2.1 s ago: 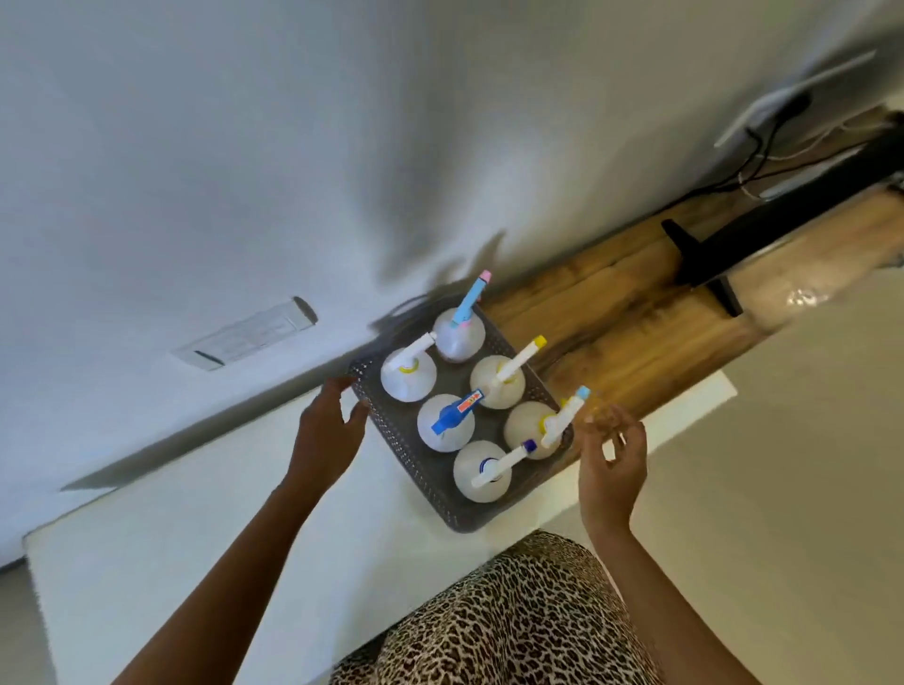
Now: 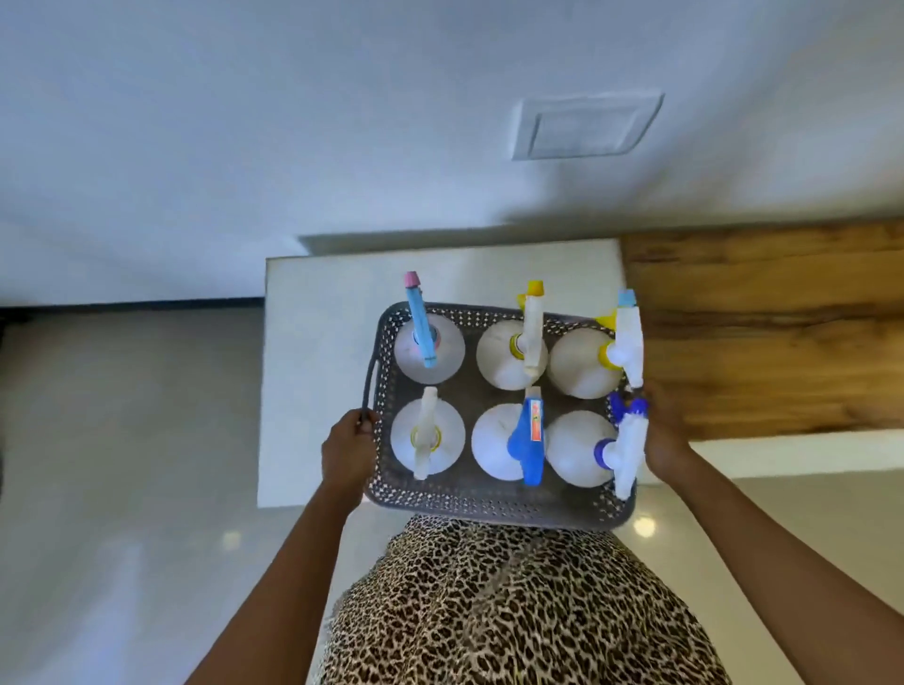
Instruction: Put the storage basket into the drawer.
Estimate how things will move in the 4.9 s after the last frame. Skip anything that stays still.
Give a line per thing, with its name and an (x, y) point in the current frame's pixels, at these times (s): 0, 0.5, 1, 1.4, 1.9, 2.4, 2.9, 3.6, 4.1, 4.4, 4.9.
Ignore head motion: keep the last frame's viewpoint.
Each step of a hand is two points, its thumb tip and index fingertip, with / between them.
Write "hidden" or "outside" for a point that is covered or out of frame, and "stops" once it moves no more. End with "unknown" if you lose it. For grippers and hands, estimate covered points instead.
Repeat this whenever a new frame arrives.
gray storage basket with spray bottles: (497, 414) (455, 400) (455, 399) (449, 392) (455, 402) stops
white drawer: hidden hidden hidden hidden (479, 497) (479, 497) (450, 472) (452, 489) (453, 493) (453, 531) (453, 531)
left hand: (361, 424)/(380, 419) (325, 429)/(342, 422) (320, 431)/(337, 425) (316, 449)/(319, 444) (371, 576)/(405, 577) (391, 494)/(426, 493) (379, 473)/(417, 461) (376, 526)/(420, 513) (370, 544)/(407, 532) (413, 582)/(416, 576) (445, 569)/(408, 528)

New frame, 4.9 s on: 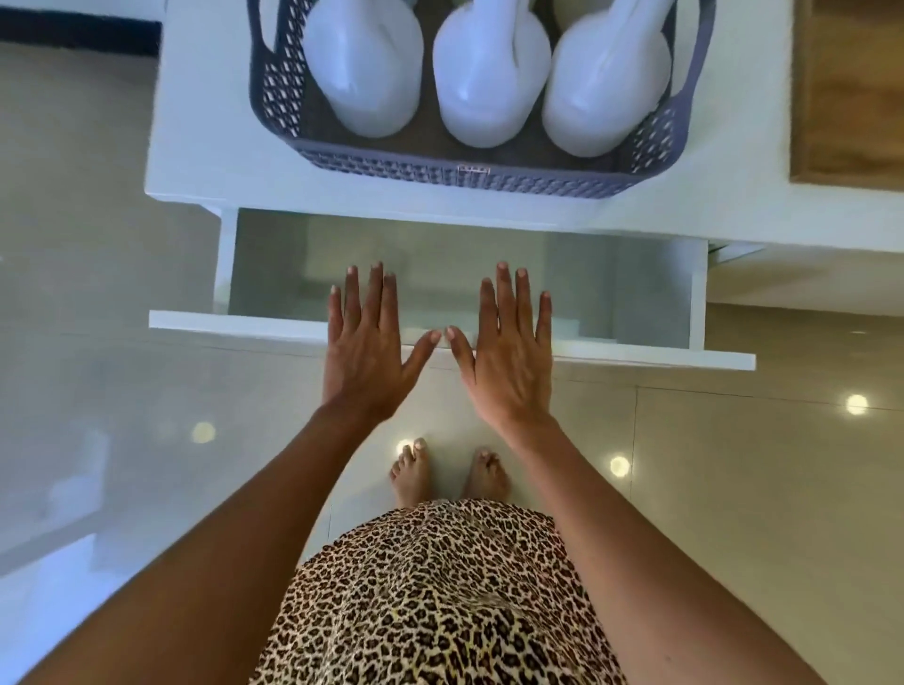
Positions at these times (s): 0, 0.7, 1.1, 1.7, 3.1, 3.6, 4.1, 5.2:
gray storage basket with spray bottles: (477, 96) (477, 96) (477, 96) (477, 96) (474, 63) (458, 303) (463, 425) (450, 371)
white drawer: (452, 294) (450, 342) (447, 394) (446, 479) stops
left hand: (435, 330)/(384, 270) (416, 444)/(381, 383) (398, 549)/(384, 525) (388, 566)/(370, 502) outside/(274, 9) (205, 272)/(247, 285) (254, 401)/(288, 409) (324, 374)/(340, 376)
right hand: (451, 327)/(491, 277) (440, 442)/(483, 410) (432, 550)/(474, 548) (425, 558)/(465, 509) (678, 49)/(675, 45) (675, 292)/(664, 288) (634, 425)/(620, 422) (565, 388)/(557, 381)

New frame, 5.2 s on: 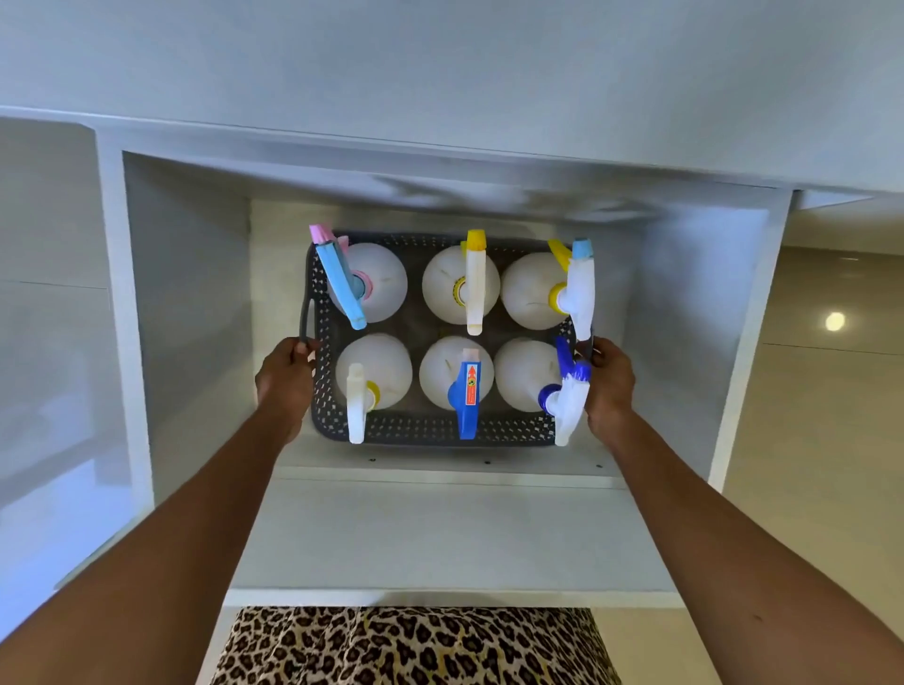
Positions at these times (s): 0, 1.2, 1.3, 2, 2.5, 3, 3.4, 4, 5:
gray storage basket with spray bottles: (446, 339) (435, 423) (435, 423) (435, 423) (435, 423) hidden hidden hidden hidden
white drawer: (445, 459) (431, 460) (432, 457) (438, 342) (450, 242) (456, 209) (453, 201) (455, 198) (441, 195)
left hand: (294, 343)/(315, 344) (350, 640)/(347, 583) (350, 644)/(350, 581) (376, 498)/(356, 407) (384, 376)/(362, 262) (374, 338)/(359, 206) (362, 287)/(350, 148) (342, 183)/(320, 21) (335, 153)/(304, 18)
right hand: (580, 357)/(572, 349) (417, 658)/(483, 578) (415, 658)/(485, 573) (412, 500)/(501, 412) (416, 385)/(515, 268) (420, 340)/(515, 207) (453, 305)/(515, 174) (531, 216)/(580, 34) (533, 189)/(582, 34)

